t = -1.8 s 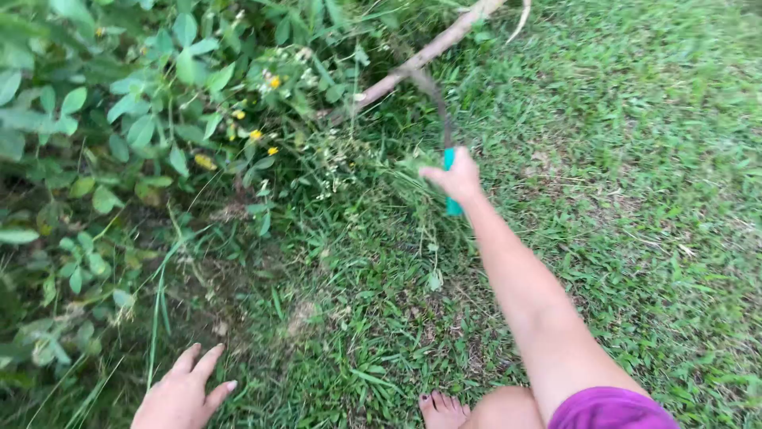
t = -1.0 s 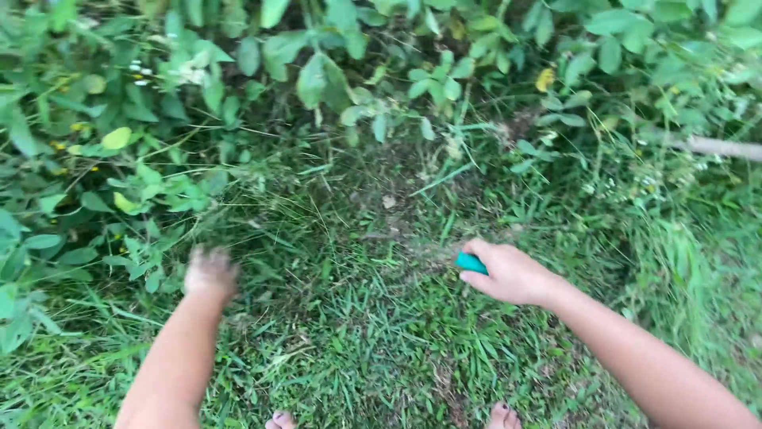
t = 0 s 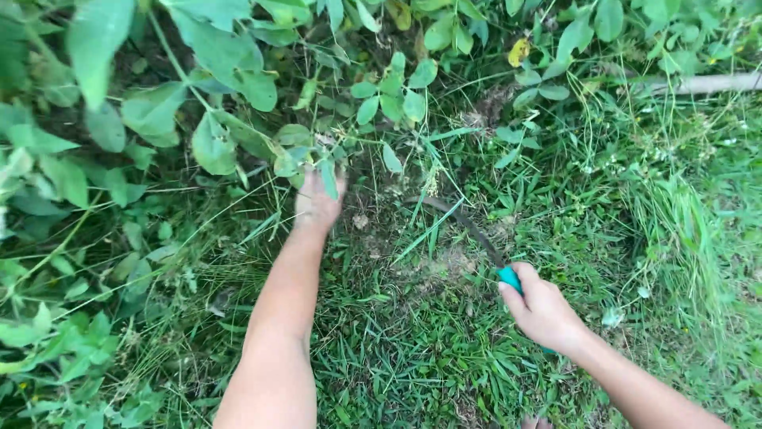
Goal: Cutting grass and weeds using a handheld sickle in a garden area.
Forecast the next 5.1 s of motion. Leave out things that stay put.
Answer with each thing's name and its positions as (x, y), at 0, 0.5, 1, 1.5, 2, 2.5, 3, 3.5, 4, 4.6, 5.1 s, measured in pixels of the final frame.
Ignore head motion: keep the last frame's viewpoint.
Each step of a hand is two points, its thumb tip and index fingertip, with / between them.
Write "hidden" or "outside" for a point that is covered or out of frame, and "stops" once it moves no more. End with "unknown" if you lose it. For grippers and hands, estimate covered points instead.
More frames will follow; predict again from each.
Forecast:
sickle with teal handle: (488, 247) (369, 206) (376, 255) (430, 234) (360, 194) (419, 228) (414, 271) (415, 284) (356, 293) (422, 287) (419, 284)
bunch of cut grass: hidden (265, 193) (249, 209) (285, 187) (256, 193) (256, 192) (272, 343) (284, 293) (270, 273) (191, 278) (283, 319)
left hand: (332, 192)/(339, 167) (297, 203)/(291, 197) (279, 194)/(276, 193) (289, 207)/(286, 196) (290, 176)/(284, 164) (275, 206)/(275, 196) (289, 365)/(285, 359) (310, 280)/(309, 285) (288, 281)/(288, 278) (190, 299)/(199, 292) (328, 329)/(323, 311)
right hand: (503, 287)/(511, 270) (375, 228)/(388, 227) (384, 271)/(393, 271) (428, 267)/(436, 273) (363, 217)/(378, 214) (416, 257)/(423, 264) (417, 304)/(426, 303) (417, 313)/(433, 313) (360, 317)/(374, 316) (422, 322)/(425, 331) (419, 317)/(426, 324)

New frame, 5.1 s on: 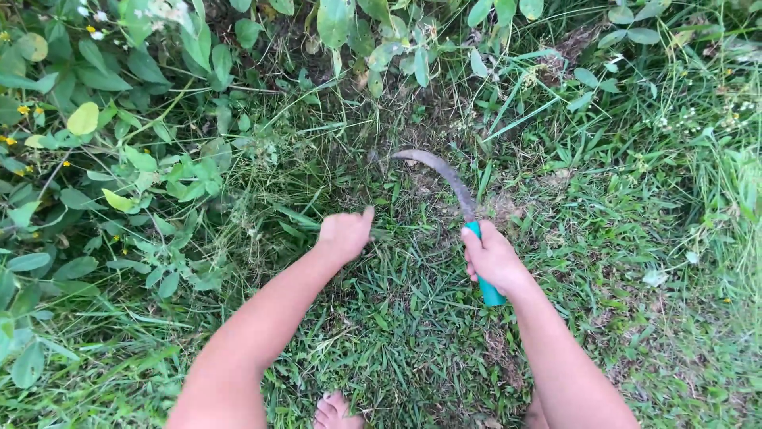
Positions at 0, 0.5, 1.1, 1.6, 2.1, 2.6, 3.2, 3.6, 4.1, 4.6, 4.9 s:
sickle with teal handle: (466, 203) (420, 230) (465, 223) (449, 220) (406, 209) (378, 214) (417, 209) (405, 212) (401, 219) (378, 243) (382, 246)
bunch of cut grass: (327, 224) (331, 202) (291, 169) (323, 222) (298, 191) (294, 182) (281, 177) (315, 213) (324, 206) (315, 199) (308, 198)
left hand: (369, 239)/(365, 223) (351, 211)/(351, 210) (293, 174)/(294, 171) (347, 231)/(348, 228) (311, 194)/(309, 183) (309, 186)/(308, 189) (268, 177)/(274, 171) (308, 211)/(312, 209) (317, 209)/(317, 210) (311, 199)/(312, 197) (298, 189)/(299, 189)
right hand: (462, 233)/(467, 242) (421, 253)/(430, 262) (465, 254)/(468, 262) (450, 245)/(454, 254) (406, 232)/(415, 239) (373, 233)/(379, 242) (409, 235)/(409, 243) (404, 237)/(407, 247) (398, 240)/(406, 249) (374, 256)/(382, 264) (381, 265)/(387, 275)

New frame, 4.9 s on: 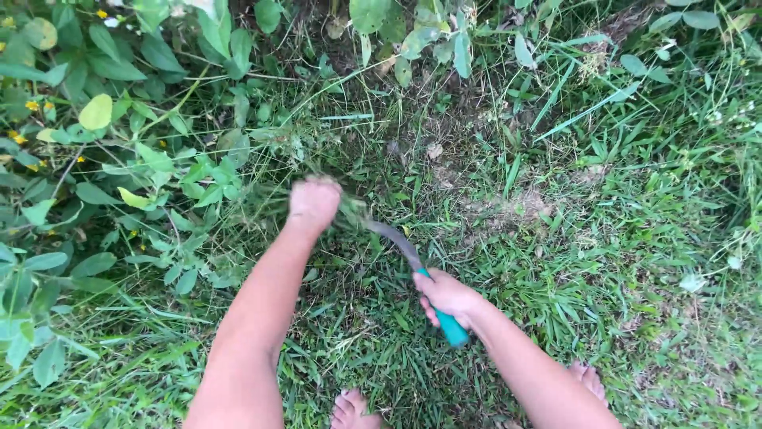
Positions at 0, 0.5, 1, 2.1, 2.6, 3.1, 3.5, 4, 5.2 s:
sickle with teal handle: (412, 255) (461, 227) (435, 250) (468, 233) (419, 241) (397, 267) (437, 235) (402, 246) (436, 212)
bunch of cut grass: (336, 203) (334, 219) (351, 234) (320, 227) (329, 234) (330, 215) (321, 239) (308, 232) (293, 235)
left hand: (326, 194)/(327, 193) (313, 233)/(329, 219) (343, 229)/(340, 231) (292, 236)/(308, 224) (317, 232)/(316, 235) (316, 216)/(317, 218) (297, 238)/(310, 238) (302, 233)/(306, 217) (266, 244)/(279, 228)
right hand: (411, 275)/(417, 285) (462, 252)/(463, 261) (435, 274)/(439, 283) (468, 258)/(468, 270) (420, 266)/(426, 275) (400, 289)/(406, 298) (437, 259)/(439, 270) (403, 271)/(411, 279) (441, 239)/(451, 248)

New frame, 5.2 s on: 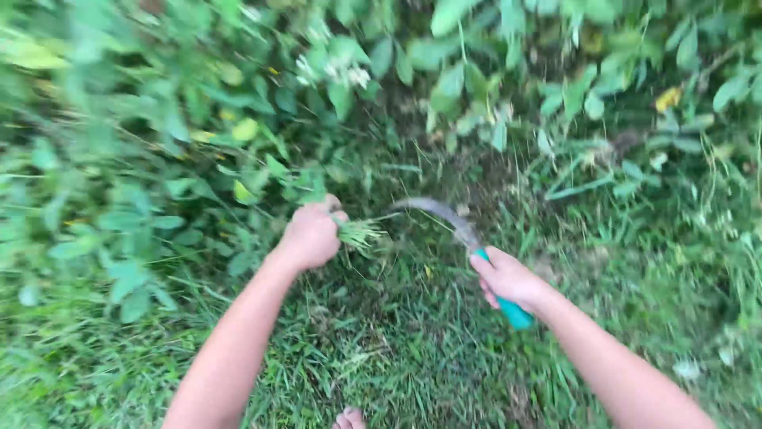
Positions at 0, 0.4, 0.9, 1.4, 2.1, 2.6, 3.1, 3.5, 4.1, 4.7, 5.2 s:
sickle with teal handle: (469, 238) (560, 152) (499, 48) (256, 8) outside outside outside (55, 5) (286, 106) hidden hidden
bunch of cut grass: (352, 232) (386, 243) (413, 172) (204, 148) (86, 148) (88, 159) (64, 166) (145, 127) (300, 181) hidden hidden
left hand: (331, 235)/(342, 225) (370, 254)/(375, 234) (376, 210)/(392, 167) (206, 174)/(214, 135) (119, 171)/(122, 143) (144, 189)/(127, 144) (89, 210)/(8, 125) (182, 188)/(178, 151) (310, 241)/(314, 213) (332, 269)/(320, 225) (330, 260)/(325, 233)
right hand: (470, 260)/(477, 271) (563, 213)/(557, 216) (442, 201)/(443, 165) (226, 134)/(261, 98) (47, 135)/(59, 119) (47, 195)/(40, 149) (50, 162)/(52, 128) (104, 131)/(108, 92) (274, 230)/(283, 177) unknown

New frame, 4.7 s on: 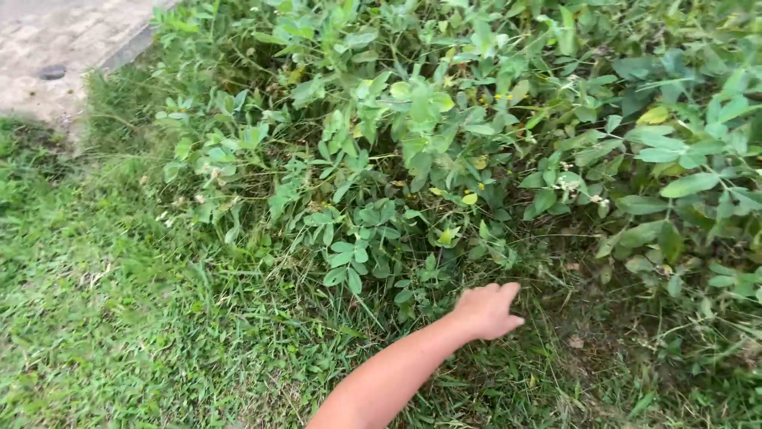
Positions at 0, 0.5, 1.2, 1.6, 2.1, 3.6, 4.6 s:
sickle with teal handle: hidden hidden (652, 346) (592, 331) (608, 331) (565, 317) (537, 324)
left hand: (524, 324)/(514, 288) (494, 317)/(487, 295) (392, 325)/(392, 305) (452, 354)/(442, 339) (295, 281)/(280, 262) (502, 322)/(502, 316) (456, 296)/(452, 298)

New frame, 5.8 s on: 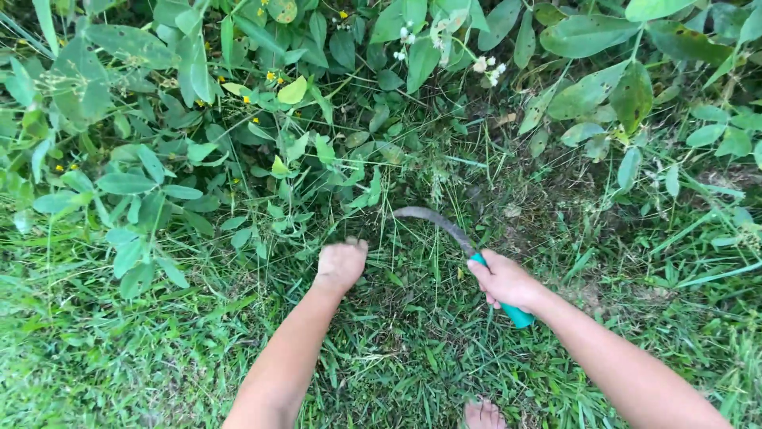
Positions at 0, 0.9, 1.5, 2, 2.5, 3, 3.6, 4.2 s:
sickle with teal handle: (464, 242) (503, 241) (501, 216) (469, 240) (498, 240) (471, 227) (433, 230) (426, 247)
bunch of cut grass: (348, 245) (316, 247) (388, 205) (383, 212) (324, 246) (391, 255) (347, 228) (353, 221)
left hand: (355, 253)/(356, 250) (305, 257)/(313, 247) (390, 217)/(388, 208) (390, 216)/(387, 220) (309, 239)/(312, 226) (383, 255)/(390, 245) (347, 241)/(344, 242) (350, 223)/(345, 222)
right hand: (469, 264)/(477, 273) (506, 266)/(509, 277) (500, 240)/(507, 251) (469, 259)/(473, 271) (499, 262)/(502, 272) (472, 250)/(479, 261) (435, 248)/(444, 257) (434, 265)/(442, 274)

